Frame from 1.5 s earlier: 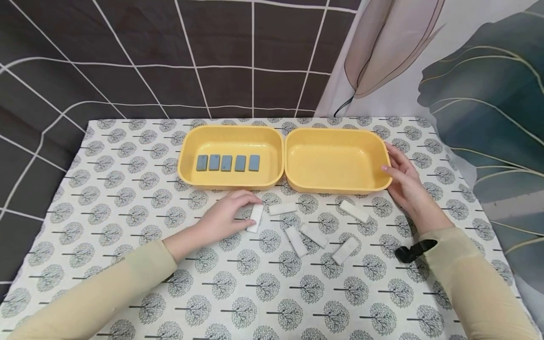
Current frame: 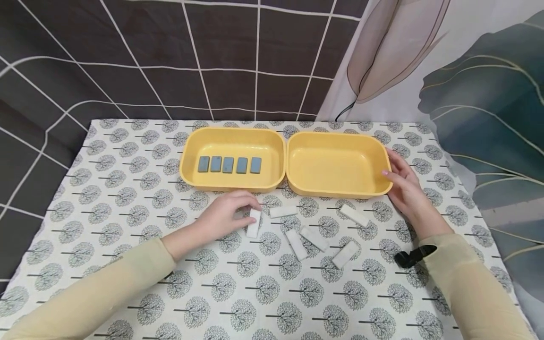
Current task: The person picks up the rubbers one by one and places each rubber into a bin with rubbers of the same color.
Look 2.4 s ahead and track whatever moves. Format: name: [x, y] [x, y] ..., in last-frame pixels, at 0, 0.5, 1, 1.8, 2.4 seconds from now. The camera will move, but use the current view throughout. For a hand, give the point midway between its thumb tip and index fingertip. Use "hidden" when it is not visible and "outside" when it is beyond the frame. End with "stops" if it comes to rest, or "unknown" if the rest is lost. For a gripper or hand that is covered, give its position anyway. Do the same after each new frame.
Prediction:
white rectangular eraser: [253, 223] [253, 224] [261, 207] [283, 166] [298, 157]
left hand: [261, 216] [261, 217] [268, 197] [290, 153] [306, 144]

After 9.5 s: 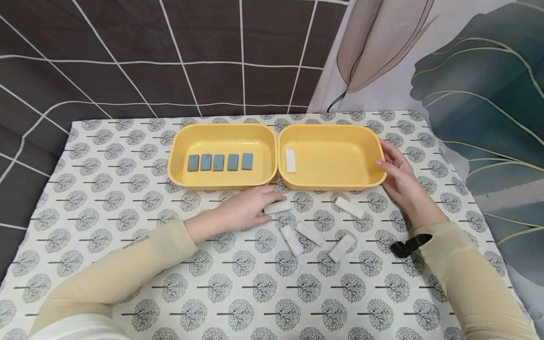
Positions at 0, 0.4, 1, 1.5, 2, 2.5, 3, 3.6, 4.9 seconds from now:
white rectangular eraser: [277, 207] [277, 208] [277, 209] [277, 212] [276, 212] [281, 212] [283, 211] [286, 212] [287, 201]
left hand: [283, 209] [279, 209] [279, 213] [278, 216] [278, 217] [279, 213] [283, 211] [284, 208] [293, 190]

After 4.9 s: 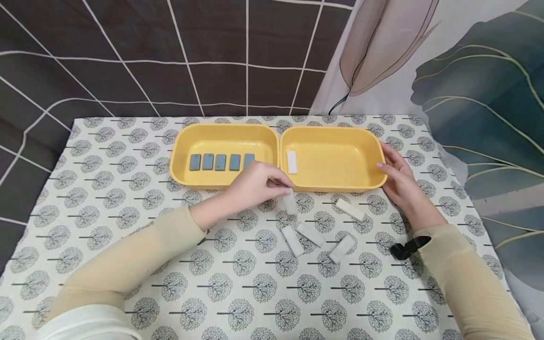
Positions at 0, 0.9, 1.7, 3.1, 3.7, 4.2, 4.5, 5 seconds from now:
white rectangular eraser: [289, 201] [305, 173] [306, 163] stops
left hand: [295, 190] [312, 157] [314, 148] stops

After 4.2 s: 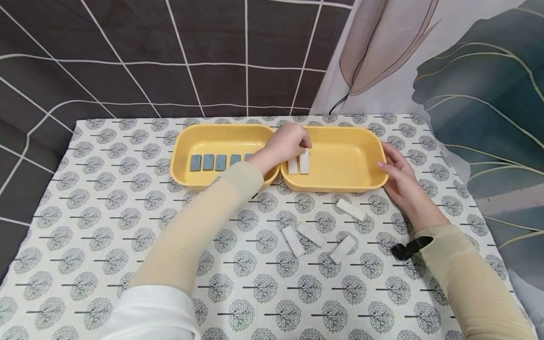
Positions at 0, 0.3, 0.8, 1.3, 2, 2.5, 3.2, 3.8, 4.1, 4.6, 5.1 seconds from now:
left hand: [312, 147] [313, 147] [312, 148] [313, 147] [316, 146] [317, 145] [317, 163] [308, 192] [305, 206] [296, 222] [295, 229]

